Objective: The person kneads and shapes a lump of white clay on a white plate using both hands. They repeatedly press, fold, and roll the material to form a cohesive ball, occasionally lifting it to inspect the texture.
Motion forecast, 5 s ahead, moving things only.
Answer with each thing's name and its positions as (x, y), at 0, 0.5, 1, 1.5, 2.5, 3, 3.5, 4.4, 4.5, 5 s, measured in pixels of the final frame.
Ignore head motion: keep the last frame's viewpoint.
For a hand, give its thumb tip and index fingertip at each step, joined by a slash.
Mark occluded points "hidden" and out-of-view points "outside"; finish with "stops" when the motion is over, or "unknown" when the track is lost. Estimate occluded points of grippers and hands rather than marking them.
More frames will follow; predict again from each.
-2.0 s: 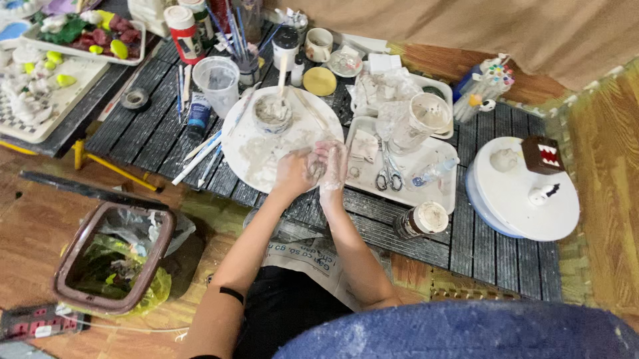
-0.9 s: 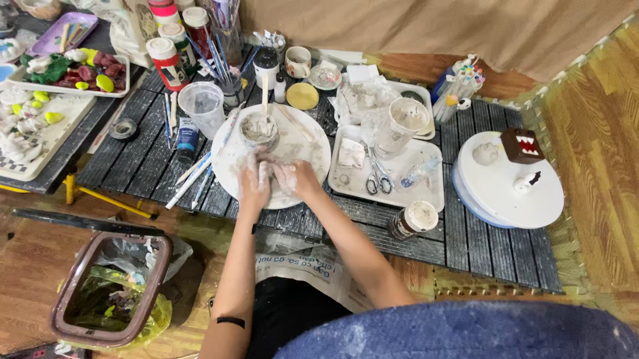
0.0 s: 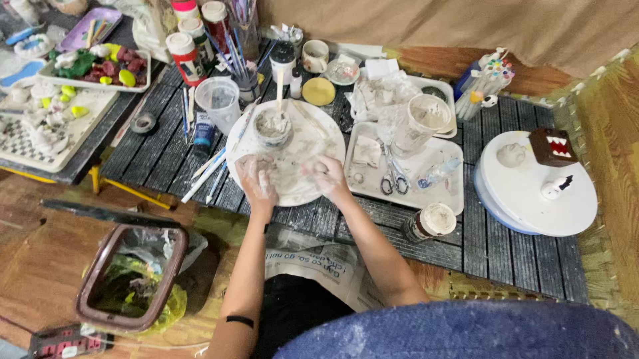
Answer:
lump of white clay: (263, 165) (278, 180) (319, 181) (283, 194) (353, 177) (351, 180) (302, 191) (340, 162) (344, 162) (324, 158)
left hand: (265, 169)/(270, 161) (286, 175)/(283, 173) (309, 183)/(309, 166) (278, 178)/(284, 193) (291, 190)/(275, 169) (322, 196)/(321, 183) (311, 182)/(301, 177) (333, 189)/(323, 174) (331, 188)/(321, 173) (299, 180)/(287, 166)
right hand: (319, 177)/(307, 172) (324, 154)/(325, 152) (340, 160)/(325, 161) (394, 186)/(371, 160) (354, 180)/(358, 162) (343, 179)/(348, 165) (346, 183)/(323, 162) (351, 139)/(341, 149) (356, 142)/(343, 153) (313, 156)/(320, 142)

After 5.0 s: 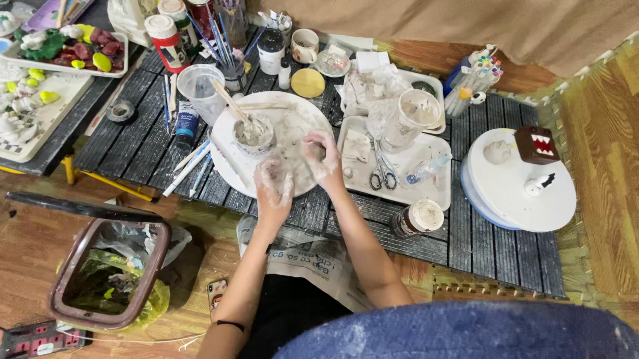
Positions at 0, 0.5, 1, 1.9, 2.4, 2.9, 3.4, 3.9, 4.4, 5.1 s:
lump of white clay: (316, 152) (312, 167) (302, 170) (265, 187) (256, 164) (272, 170) (266, 175) (263, 174) (263, 169) (282, 145)
left hand: (290, 174)/(277, 160) (321, 172)/(312, 156) (311, 163)/(299, 165) (279, 190)/(255, 168) (262, 163)/(257, 152) (277, 170)/(274, 162) (270, 173)/(267, 164) (265, 172)/(263, 161) (264, 166)/(267, 159) (265, 145)/(273, 137)
right hand: (304, 150)/(312, 135) (355, 135)/(326, 118) (331, 147)/(315, 136) (253, 161)/(255, 154) (262, 152)/(258, 150) (284, 161)/(282, 166) (276, 166)/(270, 165) (269, 160)/(273, 158) (293, 162)/(293, 152) (296, 129)/(294, 141)

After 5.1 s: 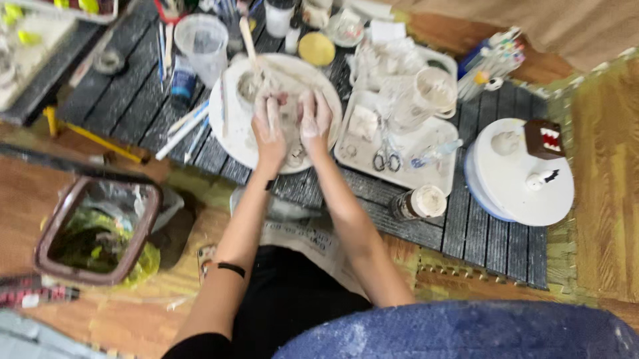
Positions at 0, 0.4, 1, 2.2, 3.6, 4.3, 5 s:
lump of white clay: (290, 108) (284, 147) (304, 102) (304, 87) (294, 120) (316, 102) (336, 97)
left hand: (272, 106)/(280, 98) (262, 144)/(259, 137) (279, 154)/(257, 124) (276, 156)/(253, 125) (277, 145)/(251, 115) (301, 123)/(294, 102) (338, 71)/(339, 69)
right hand: (306, 92)/(302, 105) (278, 154)/(279, 135) (292, 103)/(314, 77) (296, 85)/(308, 72) (289, 125)/(285, 109) (313, 101)/(325, 86) (349, 78)/(348, 59)

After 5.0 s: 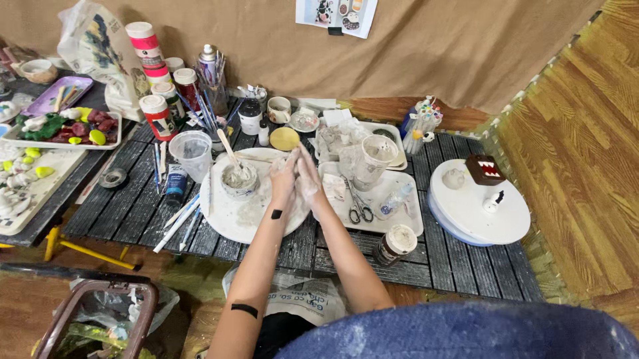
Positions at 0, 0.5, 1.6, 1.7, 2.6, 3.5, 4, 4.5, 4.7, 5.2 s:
lump of white clay: (297, 175) (321, 168) (324, 136) (329, 127) (338, 74) (349, 69) (361, 85) (316, 68) (314, 71) (276, 138)
left hand: (294, 155)/(295, 153) (322, 159)/(321, 155) (313, 115)/(319, 122) (318, 108)/(328, 115) (338, 90)/(330, 66) (346, 87)/(342, 72) (352, 94)/(343, 85) (325, 87)/(313, 63) (324, 85)/(314, 63) (288, 140)/(280, 124)
right hand: (300, 158)/(299, 144) (333, 160)/(320, 150) (340, 136)/(338, 123) (339, 129)/(338, 115) (334, 94)/(351, 74) (368, 70)/(361, 63) (392, 66)/(374, 88) (372, 58)/(359, 78) (363, 65)/(359, 89) (326, 102)/(336, 115)

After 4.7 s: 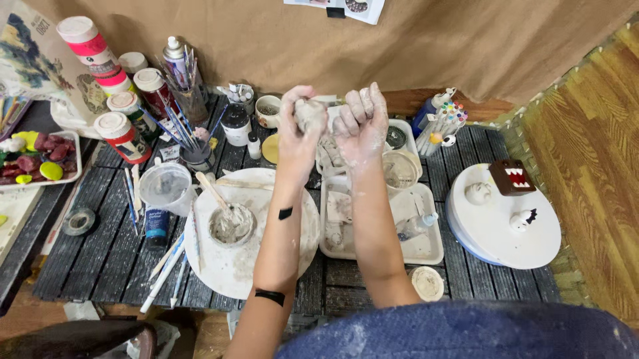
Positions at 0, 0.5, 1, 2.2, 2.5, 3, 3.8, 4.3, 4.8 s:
lump of white clay: (310, 115) (264, 205) (264, 254) hidden hidden (250, 271) stops
left hand: (325, 120)/(308, 90) (281, 191)/(269, 173) (276, 245)/(266, 229) (263, 241)/(263, 227) (259, 231)/(250, 229) (227, 235)/(227, 225) (242, 237)/(238, 228) (249, 246)/(246, 238) (247, 243)/(245, 239)
right hand: (376, 86)/(372, 117) (328, 146)/(343, 161) (268, 221)/(276, 210) (296, 213)/(256, 203) (287, 217)/(252, 201) (288, 213)/(253, 193) (294, 217)/(262, 189) (296, 210)/(260, 188) (280, 224)/(255, 207)

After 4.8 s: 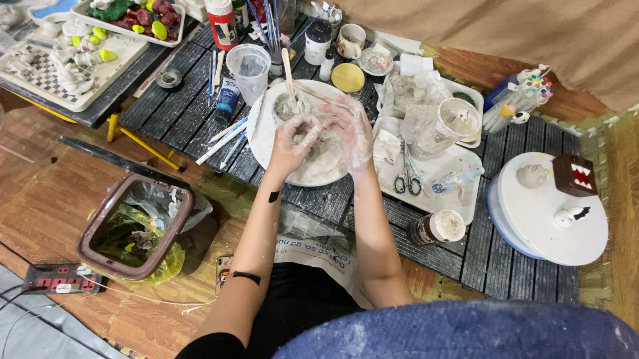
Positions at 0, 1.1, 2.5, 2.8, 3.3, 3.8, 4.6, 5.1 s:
lump of white clay: (319, 148) (327, 133) (325, 128) (325, 124) (326, 124) (340, 127) (342, 135) (338, 125)
left hand: (319, 131)/(318, 129) (339, 134)/(330, 113) (333, 113)/(328, 104) (323, 119)/(327, 102) (318, 96)/(333, 93) (343, 126)/(335, 96) (355, 118)/(331, 83) (347, 120)/(331, 94)
right hand: (359, 114)/(339, 100) (330, 113)/(324, 106) (321, 124)/(328, 96) (332, 127)/(331, 99) (356, 109)/(346, 95) (344, 103)/(336, 107) (355, 130)/(343, 114) (358, 126)/(342, 126)

